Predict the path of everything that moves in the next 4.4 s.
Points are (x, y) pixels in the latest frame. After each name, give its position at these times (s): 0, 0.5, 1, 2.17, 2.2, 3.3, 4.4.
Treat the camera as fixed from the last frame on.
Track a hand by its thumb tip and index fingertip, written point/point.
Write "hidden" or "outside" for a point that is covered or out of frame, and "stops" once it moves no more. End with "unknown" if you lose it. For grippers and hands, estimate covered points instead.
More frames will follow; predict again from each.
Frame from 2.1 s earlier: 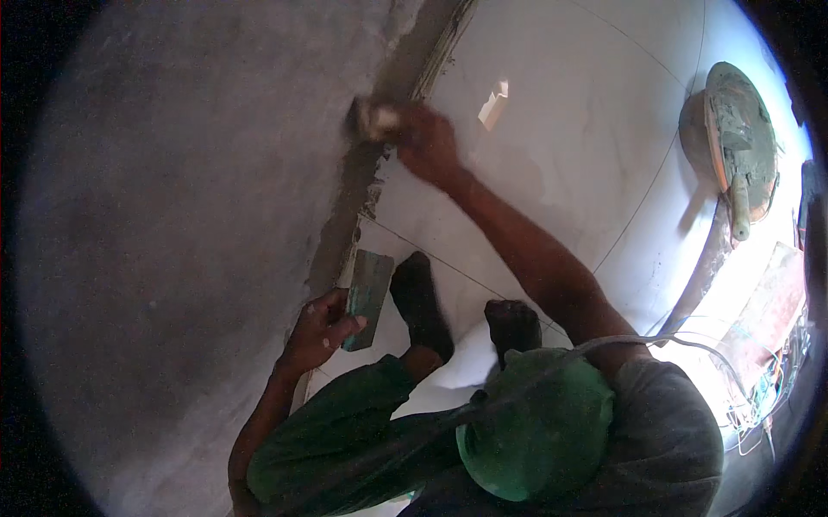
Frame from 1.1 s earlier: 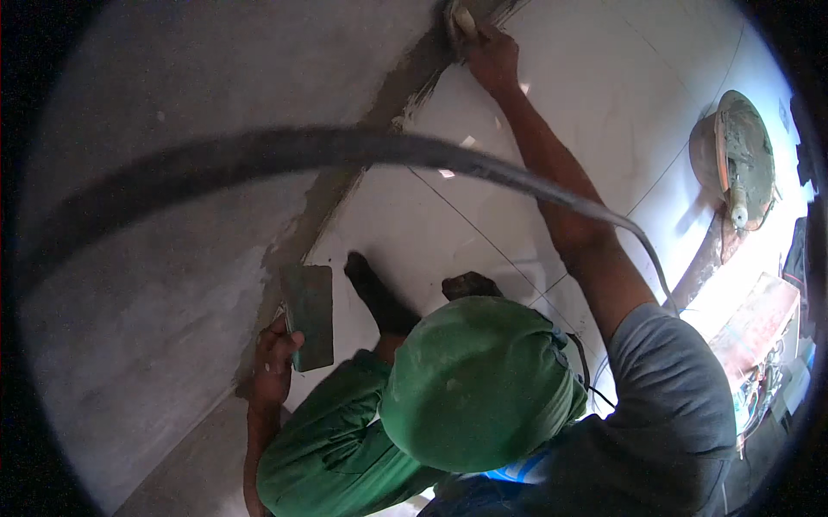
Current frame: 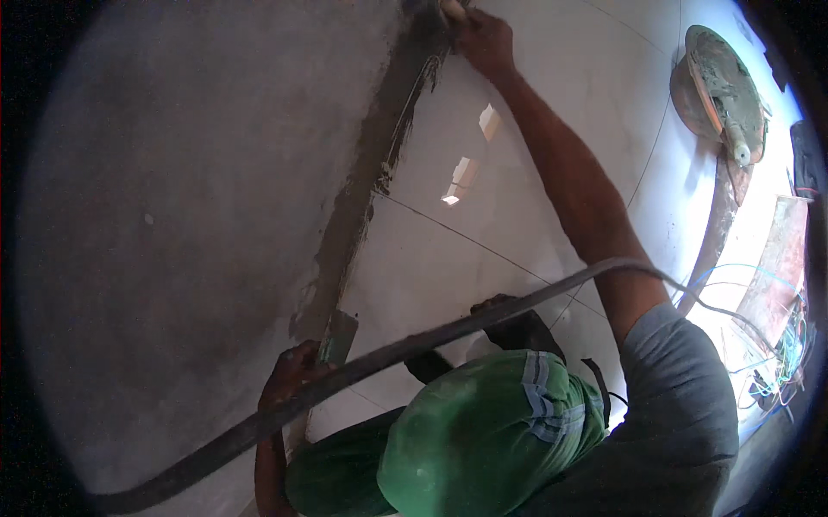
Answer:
green plastic plastering float: (338, 339) (348, 337) (344, 341) (352, 342) (352, 343) (342, 380) (349, 414)
wooden-handled rectangular finishing trowel: (446, 10) (371, 121) (466, 20) (444, 2) (438, 7) (359, 140) (360, 162)
left hand: (332, 367)/(324, 349) (343, 354)/(334, 340) (344, 367)/(332, 352) (349, 359)/(342, 350) (349, 359)/(344, 351) (345, 397)/(334, 381) (347, 431)/(351, 430)
right hand: (445, 19)/(459, 5) (390, 133)/(395, 116) (475, 27)/(473, 16) (459, 11)/(461, 2) (455, 20)/(456, 11) (381, 170)/(379, 152) (370, 170)/(377, 155)

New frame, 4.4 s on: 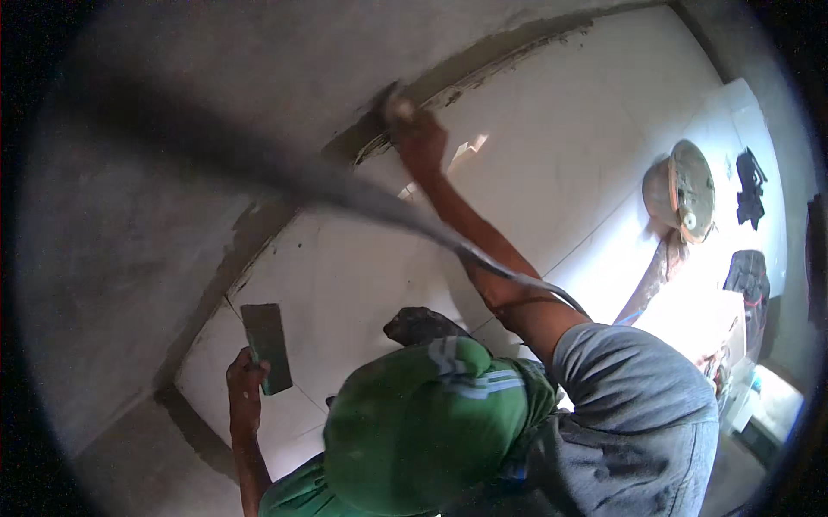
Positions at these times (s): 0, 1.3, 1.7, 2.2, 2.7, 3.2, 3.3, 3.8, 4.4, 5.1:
green plastic plastering float: (267, 348) (250, 363) (253, 357) (255, 363) (264, 356) stops
wooden-handled rectangular finishing trowel: (393, 110) (458, 73) (352, 162) (366, 166) (494, 58) (380, 133) (345, 158) (382, 109) (468, 71) (516, 72)
right hand: (399, 121)/(410, 113) (456, 87)/(459, 89) (361, 168)/(364, 157) (369, 172)/(371, 166) (495, 68)/(492, 68) (381, 142)/(387, 139) (353, 167)/(355, 161) (384, 130)/(390, 123) (468, 82)/(471, 80) (516, 79)/(516, 85)

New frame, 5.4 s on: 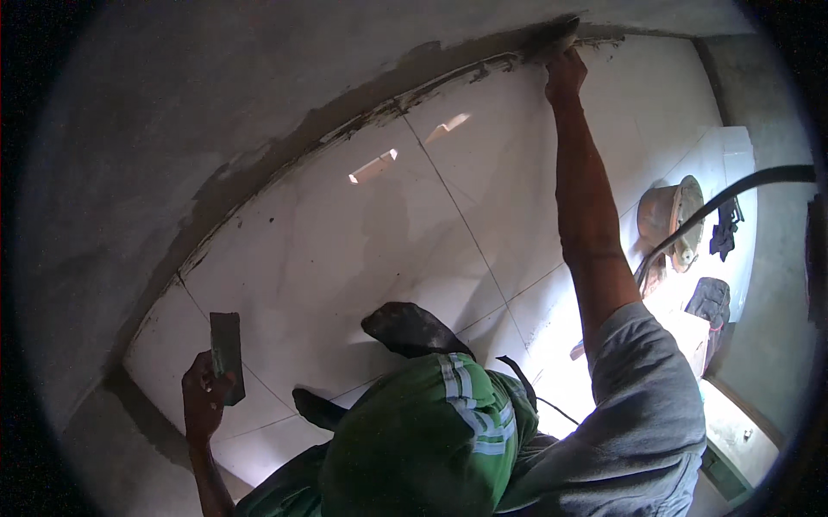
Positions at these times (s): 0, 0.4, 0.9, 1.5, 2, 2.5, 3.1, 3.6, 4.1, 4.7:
green plastic plastering float: (228, 357) (230, 362) (211, 393) (208, 403) (192, 375) (220, 336) (293, 323) (291, 324) (313, 337) (288, 342)
wooden-handled rectangular finishing trowel: (551, 40) (479, 57) (365, 107) (274, 169) (195, 294) (262, 331) (321, 351) (319, 342) (330, 296) (328, 266)
left hand: (229, 378)/(224, 364) (233, 385)/(226, 366) (217, 412)/(210, 395) (212, 414)/(210, 406) (196, 395)/(193, 365) (221, 369)/(223, 316) (266, 327)/(287, 302) (281, 336)/(280, 313) (312, 352)/(304, 310) (270, 361)/(294, 330)
right hand: (553, 46)/(550, 45) (482, 62)/(483, 65) (366, 123)/(368, 108) (281, 186)/(278, 175) (207, 306)/(201, 296) (270, 333)/(265, 328) (322, 347)/(316, 347) (320, 335)/(324, 346) (329, 283)/(341, 301) (336, 275)/(332, 259)

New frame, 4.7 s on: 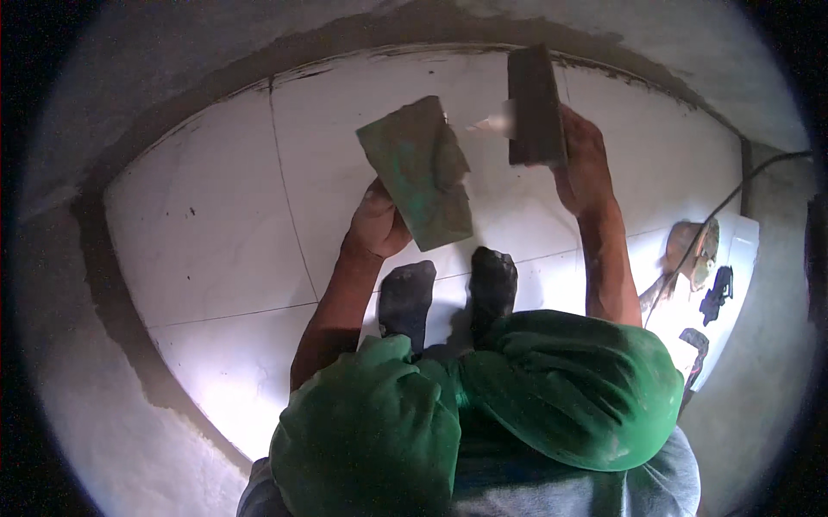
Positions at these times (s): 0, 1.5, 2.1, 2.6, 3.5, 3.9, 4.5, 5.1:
green plastic plastering float: (418, 172) (440, 121) (422, 155) (365, 134) (218, 99) (201, 151) (294, 100) (261, 89)
wooden-handled rectangular finishing trowel: (534, 106) (498, 136) (530, 152) (504, 195) (528, 203) (520, 199) (538, 194) (531, 187)
left hand: (382, 185)/(426, 165) (440, 135)/(434, 96) (404, 170)/(421, 141) (334, 157)/(368, 124) (198, 115)/(205, 106) (190, 160)/(194, 149) (278, 103)/(283, 97) (262, 108)/(251, 105)
right hand: (556, 109)/(527, 108) (564, 154)/(487, 136) (545, 166)/(524, 135) (525, 211)/(516, 176) (538, 209)/(538, 187) (529, 199)/(526, 179) (548, 197)/(548, 176) (542, 190)/(541, 170)

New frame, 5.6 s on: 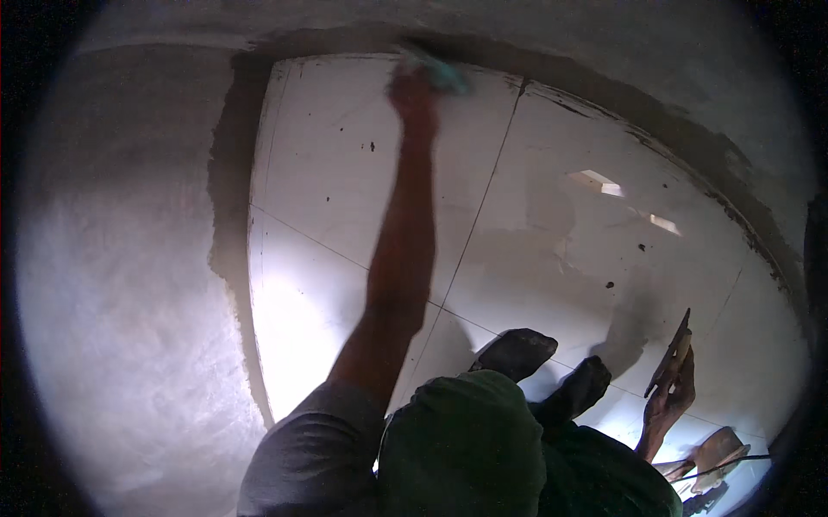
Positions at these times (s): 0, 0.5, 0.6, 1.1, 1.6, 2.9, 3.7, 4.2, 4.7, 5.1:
green plastic plastering float: (432, 67) (410, 52) (461, 72) (447, 85) (435, 53) (463, 64) (402, 66) (490, 97) (514, 100) (497, 80)
wooden-handled rectangular finishing trowel: (673, 353) (669, 352) (669, 349) (673, 354) (676, 356) (678, 361) (681, 353) (686, 361) stops
left hand: (442, 76)/(427, 60) (391, 58)/(390, 47) (438, 73)/(429, 61) (422, 76)/(425, 69) (419, 60)/(413, 53) (468, 67)/(457, 50) (391, 67)/(388, 57) (478, 94)/(476, 79) (488, 103)/(482, 87) (470, 80)/(473, 69)
right hand: (678, 361)/(684, 343) (677, 360)/(687, 341) (676, 361)/(684, 339) (677, 366)/(689, 345) (680, 368)/(693, 346) (684, 369)/(692, 353) (688, 363)/(697, 348) (692, 372)/(702, 355) stops

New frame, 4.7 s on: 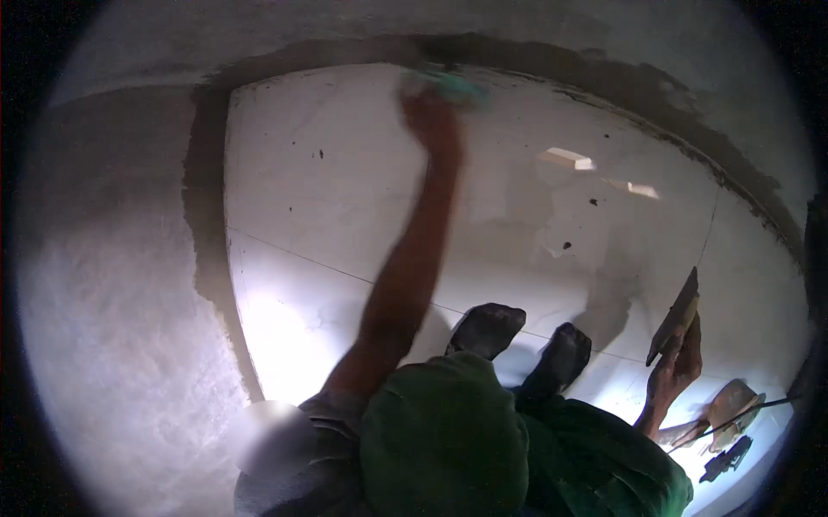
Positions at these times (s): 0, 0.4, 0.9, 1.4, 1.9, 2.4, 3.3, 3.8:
green plastic plastering float: (444, 84) (425, 69) (430, 66) (369, 80) (534, 98) (445, 87) (327, 82) (349, 87)
left hand: (417, 92)/(413, 78) (399, 74)/(402, 63) (415, 74)/(410, 62) (353, 78)/(346, 71) (515, 107)/(505, 81) (430, 89)/(409, 75) (322, 80)/(314, 71) (332, 88)/(326, 81)

